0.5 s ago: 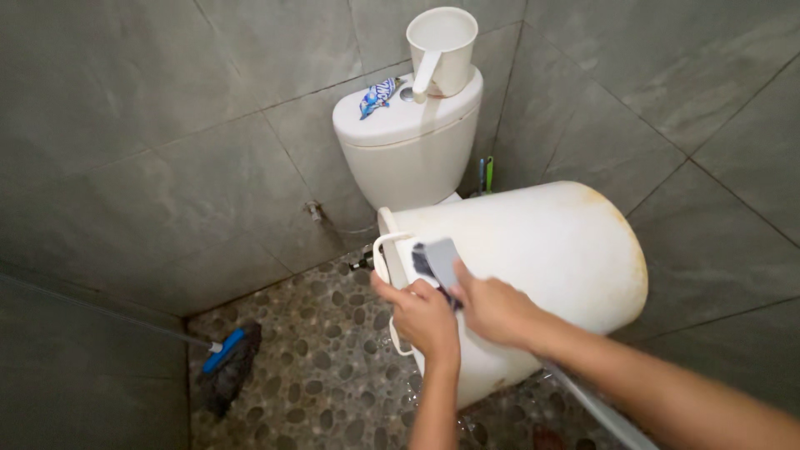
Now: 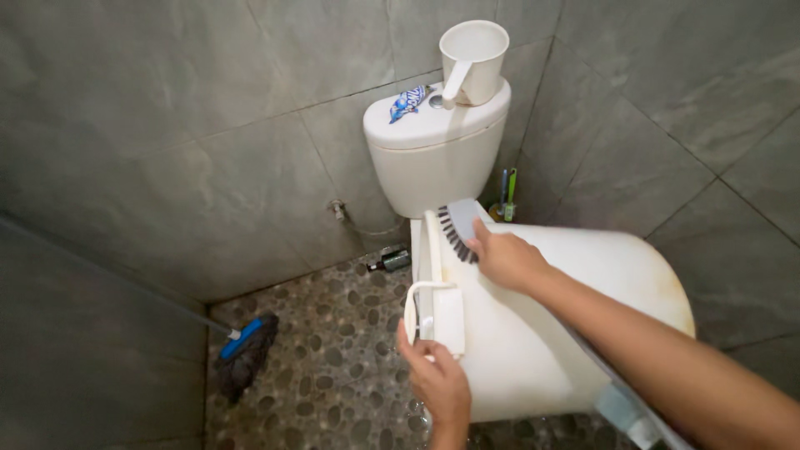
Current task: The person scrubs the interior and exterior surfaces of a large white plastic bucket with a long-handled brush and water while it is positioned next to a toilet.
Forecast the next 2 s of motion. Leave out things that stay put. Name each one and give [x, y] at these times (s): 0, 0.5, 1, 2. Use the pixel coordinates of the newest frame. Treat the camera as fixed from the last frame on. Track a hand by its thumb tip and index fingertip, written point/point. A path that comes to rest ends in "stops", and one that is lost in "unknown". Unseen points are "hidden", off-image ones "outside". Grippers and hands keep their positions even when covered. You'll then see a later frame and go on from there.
large white plastic bucket: [550, 325] [554, 341] [557, 340] [543, 277]
gray long-handled scrub brush: [464, 230] [453, 264] [432, 254] [451, 233]
left hand: [435, 344]/[398, 321] [455, 343]/[422, 335] [457, 339]/[427, 336] [485, 328]/[470, 302]
right hand: [472, 243]/[478, 222] [468, 292]/[470, 256] [443, 278]/[446, 247] [461, 263]/[466, 228]

